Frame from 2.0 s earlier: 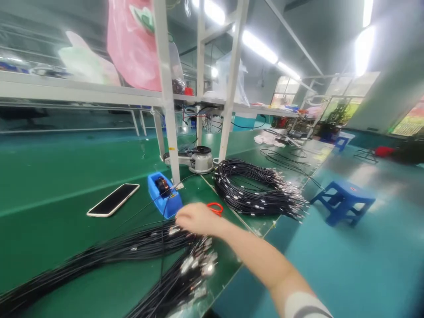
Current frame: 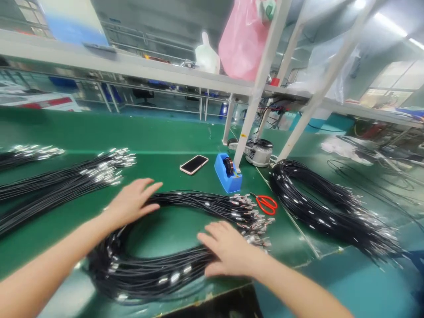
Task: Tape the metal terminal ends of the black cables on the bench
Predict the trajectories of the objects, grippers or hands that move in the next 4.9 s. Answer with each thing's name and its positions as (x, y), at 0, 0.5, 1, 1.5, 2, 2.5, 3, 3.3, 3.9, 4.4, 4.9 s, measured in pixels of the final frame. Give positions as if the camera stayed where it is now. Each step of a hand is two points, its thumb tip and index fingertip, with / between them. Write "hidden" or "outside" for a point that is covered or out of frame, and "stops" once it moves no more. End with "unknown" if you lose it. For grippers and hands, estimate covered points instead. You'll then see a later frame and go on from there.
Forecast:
bundle of black cables with metal terminals: (156, 205) (154, 203) (162, 198) (169, 204) (159, 204) (165, 203) stops
black cable with metal terminal: hidden hidden hidden hidden hidden (222, 201) (221, 189) (221, 192) (214, 185) stops
right hand: (206, 278)/(202, 243) (209, 280)/(215, 259) (191, 281)/(200, 255) (199, 278)/(203, 254) (205, 289)/(206, 256) (230, 187)/(225, 182) (227, 183)/(224, 184) (225, 189)/(221, 189) (239, 170)/(236, 174) (235, 169)/(235, 172) (237, 175)/(238, 181)

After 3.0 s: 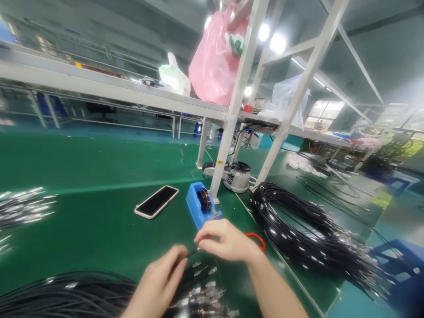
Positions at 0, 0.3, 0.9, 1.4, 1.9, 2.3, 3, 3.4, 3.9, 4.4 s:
black cable with metal terminal: (192, 253) (193, 260) (181, 249) (179, 247) (182, 250) (184, 252) (183, 250) (188, 252) (190, 256) (191, 255)
piece of amber tape: hidden hidden hidden hidden (213, 213) (213, 216) (216, 227) (192, 258) stops
left hand: (187, 260)/(187, 258) (192, 265)/(188, 270) (184, 250)/(179, 261) (181, 250)/(178, 258) (183, 253)/(181, 260) (186, 255)/(182, 263) (185, 250)/(179, 261) (191, 255)/(185, 264) (192, 259)/(186, 270) (193, 259)/(187, 271)
right hand: (202, 245)/(197, 246) (198, 255)/(193, 257) (217, 208)/(214, 212) (213, 207)/(213, 211) (216, 217)/(216, 223) (216, 219)/(215, 225) (218, 228)/(223, 236) (193, 260)/(196, 273) (192, 260)/(195, 275) (192, 260)/(196, 277)

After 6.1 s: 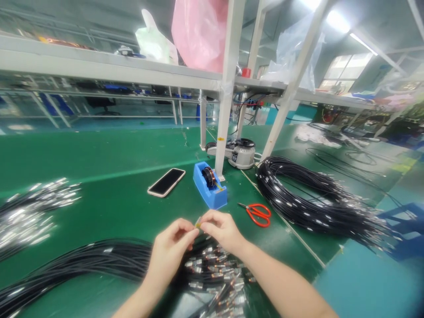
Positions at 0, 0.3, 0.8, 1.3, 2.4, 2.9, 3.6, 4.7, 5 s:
left hand: (197, 230)/(192, 235) (197, 229)/(196, 234) (197, 228)/(194, 232) (200, 227)/(197, 229) (201, 229)/(200, 234) (186, 223)/(187, 234) (198, 227)/(194, 233) (201, 228)/(198, 245) (201, 232)/(199, 240)
right hand: (201, 225)/(200, 226) (202, 223)/(201, 227) (202, 225)/(203, 231) (201, 226)/(206, 231) (201, 229)/(202, 233) (202, 219)/(202, 223) (200, 225)/(201, 227) (202, 229)/(201, 229) (202, 225)/(205, 231)

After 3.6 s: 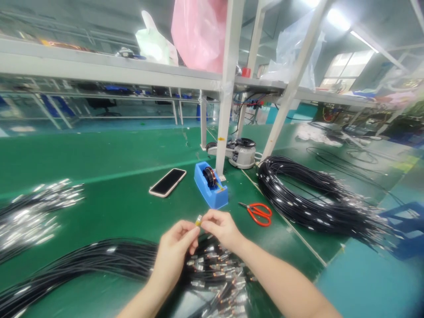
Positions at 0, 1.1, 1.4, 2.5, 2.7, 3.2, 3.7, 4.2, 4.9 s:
black cable with metal terminal: (198, 222) (202, 231) (203, 230) (207, 233) (210, 224) (198, 235) (190, 196) (199, 208) (181, 190)
smartphone in a light case: (168, 182) (168, 182) (168, 182) (168, 182) (168, 182) (171, 178) (171, 165) stops
piece of amber tape: (197, 223) (202, 231) (203, 230) (210, 223) (212, 222) (200, 206) (191, 196) (202, 205) (183, 187)
left hand: (199, 226)/(195, 232) (202, 228)/(200, 245) (203, 231)/(200, 240) (195, 240)/(199, 246) (183, 236)/(187, 232) (168, 192)/(159, 177) (161, 171)/(160, 158) (176, 243)/(169, 242) (179, 214)/(180, 207)
right hand: (201, 225)/(202, 227) (203, 228)/(202, 229) (204, 224)/(207, 231) (209, 225)/(210, 228) (214, 216)/(214, 217) (207, 244)/(202, 238) (177, 219)/(180, 221) (213, 181)/(216, 186) (220, 186)/(222, 190)

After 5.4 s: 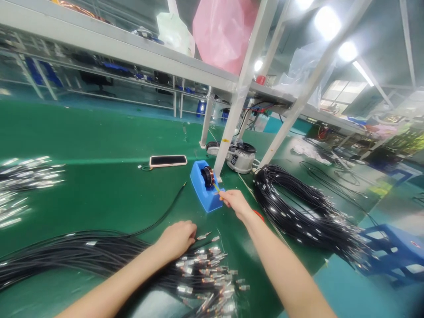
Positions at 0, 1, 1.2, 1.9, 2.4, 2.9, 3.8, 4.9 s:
black cable with metal terminal: (201, 237) (181, 233) (176, 234) (182, 234) (182, 232) (182, 235) (171, 229) (167, 231)
piece of amber tape: (218, 189) (187, 239) (176, 240) (179, 241) (180, 239) (180, 239) (170, 233) (167, 233)
left hand: (191, 239)/(190, 240) (181, 242)/(179, 246) (174, 239)/(172, 247) (175, 238)/(175, 248) (177, 237)/(174, 249) (181, 237)/(173, 253) (167, 239)/(165, 243) (169, 233)/(168, 245)
right hand: (220, 192)/(221, 200) (189, 238)/(188, 245) (179, 241)/(178, 248) (182, 238)/(185, 247) (180, 238)/(184, 246) (177, 241)/(183, 250) (174, 234)/(172, 238) (171, 229)/(169, 231)

